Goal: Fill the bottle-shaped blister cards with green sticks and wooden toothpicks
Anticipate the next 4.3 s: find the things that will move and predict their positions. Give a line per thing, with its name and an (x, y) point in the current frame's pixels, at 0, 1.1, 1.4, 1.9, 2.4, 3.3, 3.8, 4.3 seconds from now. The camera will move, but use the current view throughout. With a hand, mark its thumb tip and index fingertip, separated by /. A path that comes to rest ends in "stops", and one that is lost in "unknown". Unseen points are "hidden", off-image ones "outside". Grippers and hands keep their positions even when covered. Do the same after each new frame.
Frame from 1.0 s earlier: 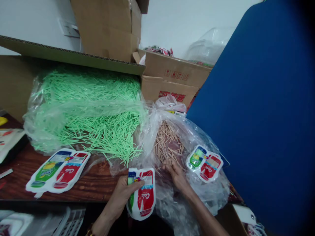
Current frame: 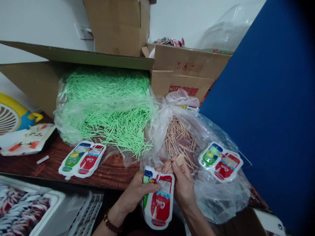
bottle-shaped cola and lime pouch: (158, 197) (155, 180) (156, 180) (158, 179) (159, 181) (165, 181) (233, 164) (224, 163)
bunch of brown sticks: (175, 164) (162, 173) (162, 173) (163, 172) (164, 172) (169, 174) (244, 162) hidden
left hand: (162, 188)/(162, 185) (158, 176)/(157, 171) (158, 178)/(157, 171) (161, 176)/(162, 172) (162, 175)/(161, 173) (164, 177)/(162, 178) (161, 172)/(162, 168) (101, 160)/(101, 157)
right hand: (173, 163)/(172, 161) (160, 181)/(157, 169) (160, 180)/(158, 169) (162, 179)/(160, 170) (164, 180)/(162, 172) (170, 180)/(168, 174) (240, 164)/(239, 160) (209, 156)/(209, 152)

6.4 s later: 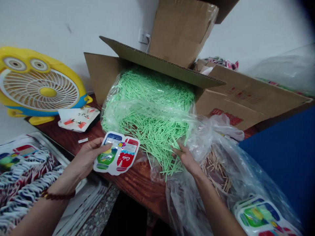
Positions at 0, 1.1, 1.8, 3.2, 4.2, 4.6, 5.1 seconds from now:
bottle-shaped cola and lime pouch: (117, 153) (158, 227) (161, 235) (166, 221) (172, 218) (176, 209) (168, 192)
bunch of green sticks: hidden hidden (171, 170) (184, 175) (180, 181) (175, 185) (164, 180)
left hand: (114, 147)/(113, 143) (155, 208)/(157, 209) (156, 218)/(159, 215) (162, 194)/(160, 203) (167, 193)/(168, 196) (169, 185)/(170, 191) (161, 176)/(163, 178)

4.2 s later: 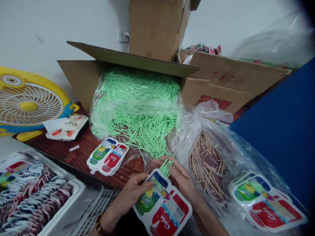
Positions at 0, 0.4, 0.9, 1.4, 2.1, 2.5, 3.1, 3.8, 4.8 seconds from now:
bottle-shaped cola and lime pouch: (161, 205) (164, 197) (157, 182) (154, 170) (150, 171) (153, 171) (159, 168) (167, 173) (178, 198)
bunch of green sticks: (165, 170) (161, 174) (153, 172) (151, 164) (147, 164) (149, 163) (152, 161) (159, 161) (167, 178)
left hand: (156, 183)/(158, 186) (157, 176)/(159, 181) (149, 168)/(152, 171) (147, 161)/(151, 165) (145, 160)/(148, 164) (146, 158)/(149, 160) (156, 167)/(158, 164) (162, 167)/(164, 167) (178, 191)/(176, 179)
right hand: (168, 167)/(163, 162) (165, 162)/(160, 162) (167, 138)/(165, 132) (157, 152)/(157, 156) (155, 156)/(148, 154) (156, 157)/(154, 159) (163, 156)/(164, 159) (170, 156)/(173, 160) (183, 172)/(183, 176)

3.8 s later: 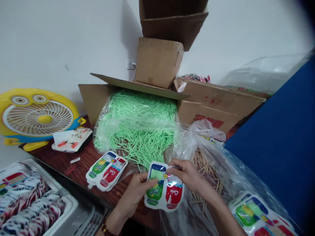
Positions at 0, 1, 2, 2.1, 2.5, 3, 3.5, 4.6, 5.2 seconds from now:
bottle-shaped cola and lime pouch: (164, 187) (174, 211) (158, 228) (155, 224) (156, 221) outside outside outside outside
bunch of green sticks: (157, 174) (164, 191) (149, 210) (146, 206) (146, 207) (157, 219) (160, 222) (166, 227) hidden
small pinch of green sticks: hidden hidden hidden hidden (164, 160) (170, 195) (165, 206) hidden hidden
left hand: (160, 181)/(162, 180) (173, 202)/(172, 192) (158, 220)/(159, 214) (154, 215)/(156, 210) (153, 217)/(156, 211) (165, 232)/(168, 223) outside/(169, 225) outside/(173, 231) outside/(171, 223)
right hand: (167, 170)/(170, 174) (178, 184)/(179, 189) (165, 161)/(165, 162) (161, 160)/(163, 159) (167, 165)/(163, 157) (174, 186)/(175, 179) (172, 204)/(172, 205) (175, 215)/(170, 223) (176, 221)/(176, 226)

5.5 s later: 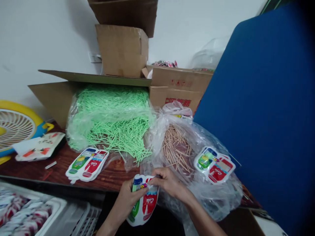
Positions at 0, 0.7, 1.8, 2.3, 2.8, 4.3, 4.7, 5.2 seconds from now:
bottle-shaped cola and lime pouch: (143, 199) (150, 196) hidden hidden (152, 175) (151, 183) (154, 187) (157, 190)
bunch of brown sticks: hidden hidden hidden hidden hidden (174, 154) (177, 148) (168, 157)
left hand: (149, 187)/(146, 189) (155, 186)/(153, 187) unknown
right hand: (150, 182)/(151, 184) (156, 178)/(158, 183) (169, 146)/(170, 152) unknown

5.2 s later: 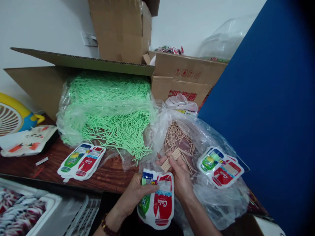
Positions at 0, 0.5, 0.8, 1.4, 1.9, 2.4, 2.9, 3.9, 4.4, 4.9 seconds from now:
bottle-shaped cola and lime pouch: (157, 199) (155, 196) (156, 192) (154, 182) (152, 180) (155, 179) stops
bunch of brown sticks: (171, 160) (169, 167) (165, 173) (162, 174) (161, 173) (165, 172) stops
left hand: (160, 187)/(161, 186) (159, 187)/(160, 185) (161, 183)/(162, 179) (156, 176)/(154, 172) (155, 175)/(153, 171) (156, 173)/(154, 171) (157, 171)/(155, 169) (158, 169)/(155, 168) (157, 169)/(154, 168) (158, 173)/(156, 169)
right hand: (170, 157)/(169, 155) (167, 168)/(164, 166) (170, 163)/(163, 157) (159, 179)/(158, 170) (161, 180)/(158, 169) (160, 178)/(158, 172) (162, 175)/(160, 168) (166, 176)/(164, 169) (167, 175)/(165, 169) (163, 176)/(161, 172)

